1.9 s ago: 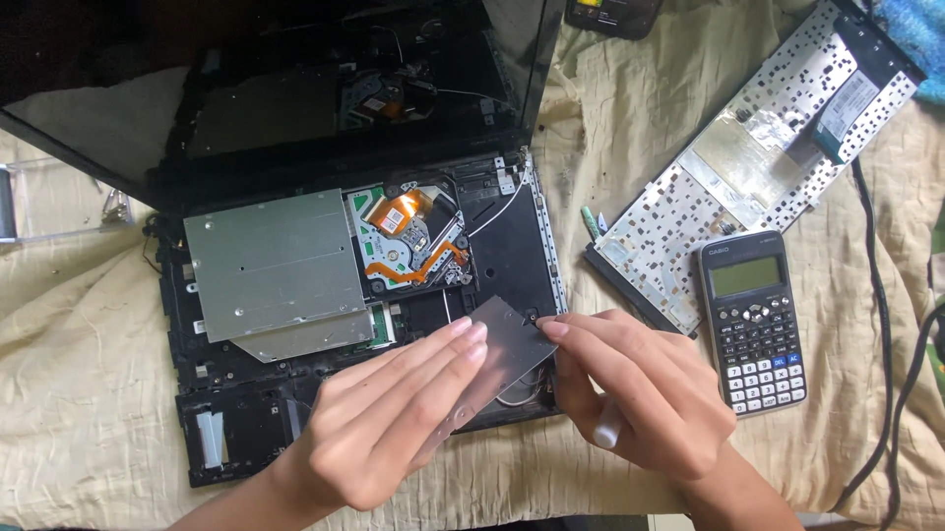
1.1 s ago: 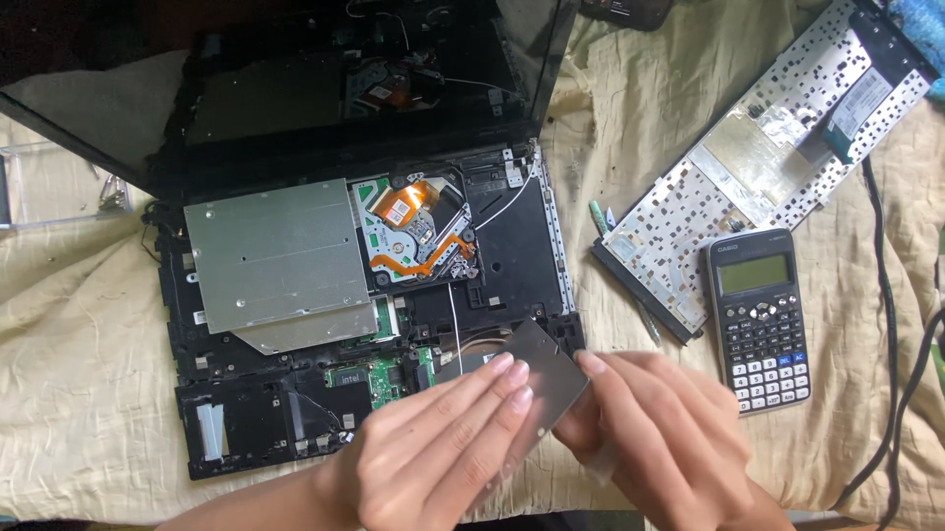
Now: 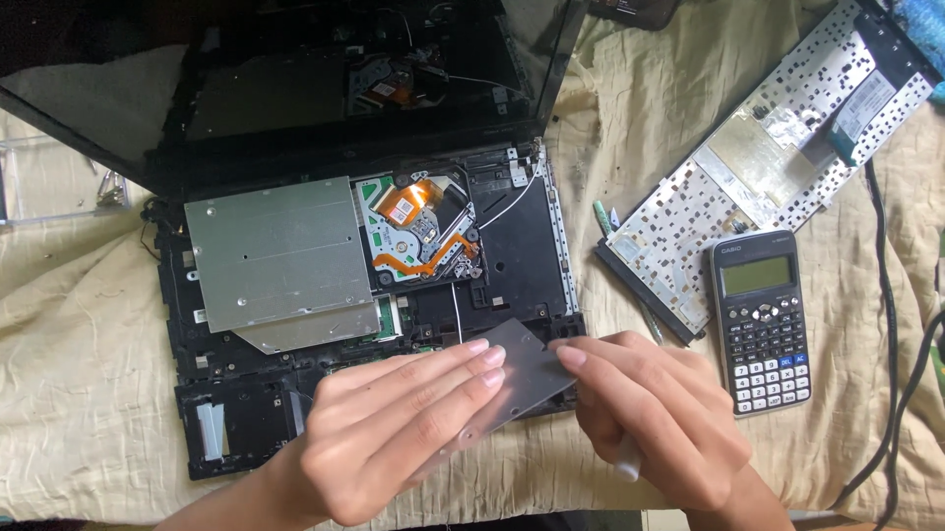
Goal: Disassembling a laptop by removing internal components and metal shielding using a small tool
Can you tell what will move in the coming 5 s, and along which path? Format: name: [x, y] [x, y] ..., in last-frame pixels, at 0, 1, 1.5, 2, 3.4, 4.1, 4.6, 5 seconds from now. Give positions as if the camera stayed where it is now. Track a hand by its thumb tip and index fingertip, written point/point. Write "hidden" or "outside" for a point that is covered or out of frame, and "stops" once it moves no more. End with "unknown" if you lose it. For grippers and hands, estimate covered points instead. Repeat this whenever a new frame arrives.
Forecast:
small perforated metal plate: [499, 383] [497, 398] [487, 364] [480, 362] outside [60, 403] [75, 344] [75, 344]
white precision screwdriver: [628, 457] [623, 477] [612, 443] [604, 442] [594, 343] [604, 330] [616, 334] [626, 308]
left hand: [505, 400]/[497, 376] [477, 419]/[496, 385] [488, 379]/[483, 364] [464, 410]/[479, 362] outside [20, 422]/[43, 380] [84, 340]/[5, 270] [344, 294]/[330, 188]
right hand: [591, 368]/[577, 349] [588, 384]/[575, 363] [574, 374]/[570, 331] [575, 368]/[560, 333] [574, 285]/[532, 273] [585, 288]/[543, 273] [598, 300]/[552, 282] [601, 279]/[570, 257]

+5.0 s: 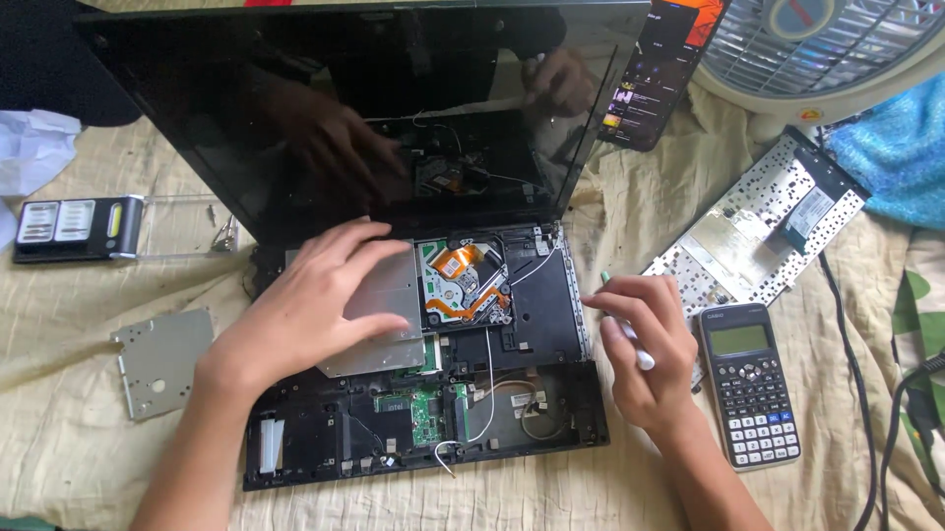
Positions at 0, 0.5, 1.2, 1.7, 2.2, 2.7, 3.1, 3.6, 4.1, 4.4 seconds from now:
white precision screwdriver: [632, 344] [621, 339] [612, 332] [593, 249] [541, 192] [522, 220] [518, 222] [516, 220] [529, 213] [565, 200]
left hand: [405, 328]/[404, 246] [376, 282]/[372, 244] [369, 271]/[366, 246] [380, 288]/[372, 254] [399, 339]/[384, 251] [400, 338]/[386, 247] [400, 349]/[386, 248] [400, 362]/[387, 251] [401, 349]/[385, 254] [405, 347]/[384, 258]
right hand: [612, 320]/[587, 305] [625, 324]/[588, 318] [596, 324]/[581, 301] [601, 230]/[562, 257] [509, 199]/[529, 203] [514, 203]/[521, 221] [511, 205]/[516, 221] [510, 193]/[511, 223] [532, 183]/[525, 213] [590, 160]/[566, 193]

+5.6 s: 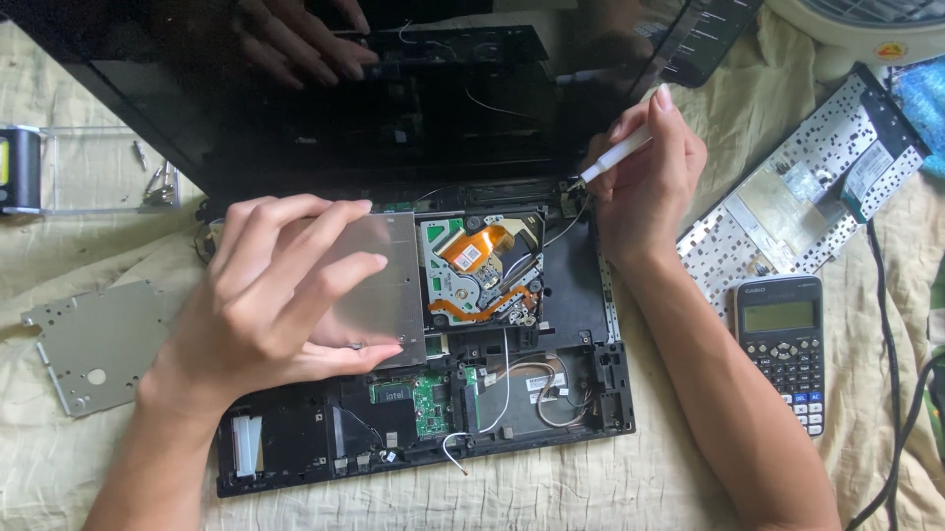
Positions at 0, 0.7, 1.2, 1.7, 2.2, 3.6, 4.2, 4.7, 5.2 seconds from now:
white precision screwdriver: [616, 155] [609, 153] [615, 148] [611, 151] [527, 179] [508, 178] [505, 188] [446, 174] [470, 173]
left hand: [413, 340]/[364, 261] [412, 319]/[388, 212] [466, 311]/[450, 200] [456, 313]/[442, 219] [454, 312]/[440, 224] [455, 309]/[451, 234] stops
right hand: [660, 95]/[617, 143] [650, 95]/[613, 141] [651, 97]/[616, 141] [647, 100]/[615, 146] [518, 167]/[521, 179] [497, 161]/[512, 176] [477, 191]/[490, 192] [436, 160]/[460, 161] [460, 165]/[488, 173]

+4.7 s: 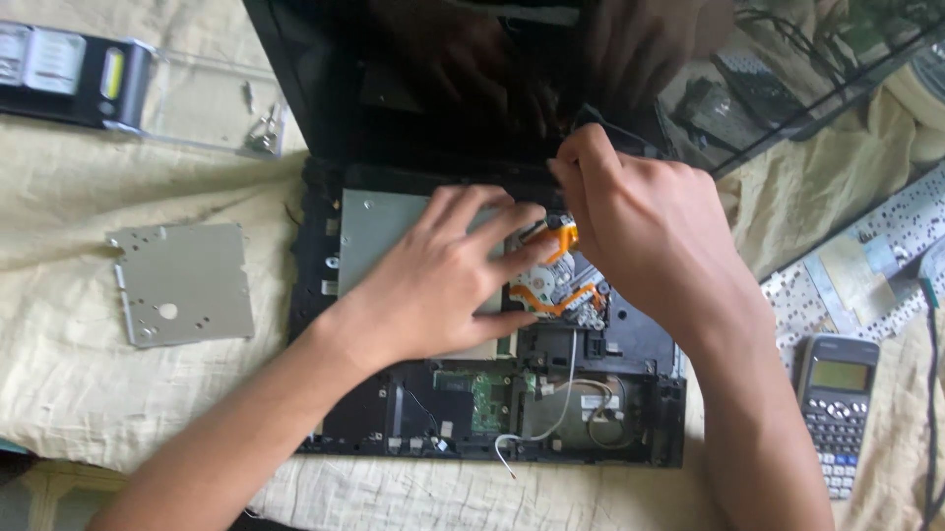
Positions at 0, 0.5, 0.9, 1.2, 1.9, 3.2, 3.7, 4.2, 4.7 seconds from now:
white precision screwdriver: [569, 184] [593, 188] [594, 189] [599, 195] [603, 200] [582, 197] [590, 206] [608, 198] [592, 202]
right hand: [564, 168]/[586, 175] [587, 178]/[609, 191] [581, 180]/[599, 186] [570, 187]/[596, 187] [564, 197]/[591, 179] [584, 205]/[573, 185] [594, 208]/[582, 163] [573, 191]/[604, 178] [580, 190]/[607, 186]

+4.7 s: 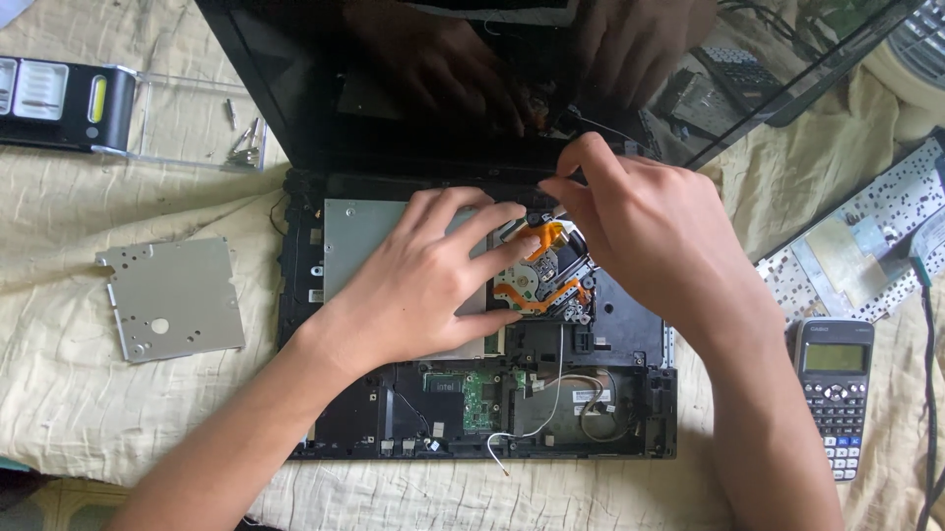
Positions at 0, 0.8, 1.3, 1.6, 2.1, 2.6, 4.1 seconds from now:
right hand: [556, 186]/[582, 181] [556, 196]/[571, 178] [557, 197]/[565, 178] [555, 197]/[561, 181] [572, 188]/[555, 164] [559, 192]/[555, 168] [582, 190]/[552, 162]

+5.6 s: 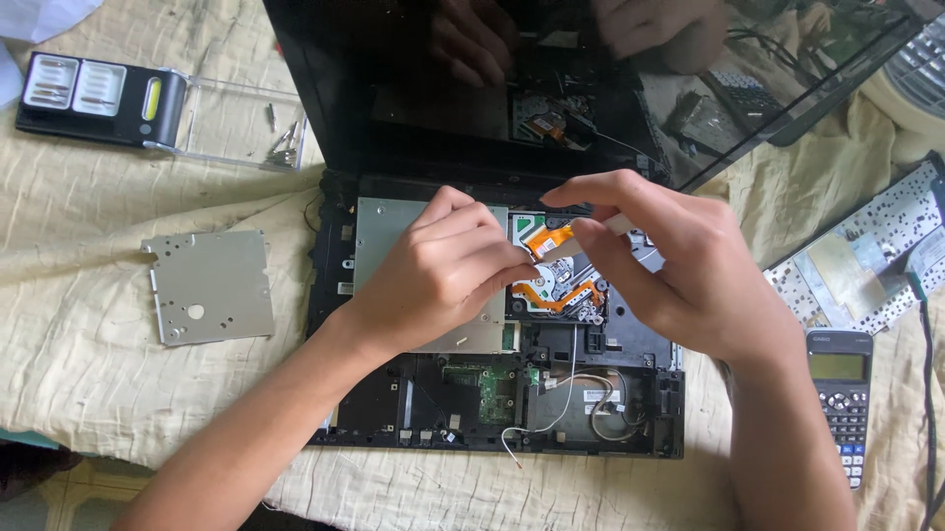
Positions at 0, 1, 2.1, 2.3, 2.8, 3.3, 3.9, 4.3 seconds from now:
white precision screwdriver: [585, 240] [641, 225] [657, 245] [660, 245] [729, 207] [711, 241] [690, 281] [662, 257]
left hand: [537, 268]/[519, 266] [177, 46]/[200, 68] [253, 122]/[261, 125] [237, 114]/[257, 126] [168, 52]/[203, 50] [185, 51]/[206, 119] [247, 78]/[259, 136] [206, 77]/[226, 125]
right hand: [581, 228]/[558, 202] [638, 210]/[621, 183] [658, 221]/[638, 205] [664, 217]/[643, 203] [712, 209]/[732, 181] [809, 366]/[847, 346] [662, 285]/[689, 295] [642, 252]/[658, 253]

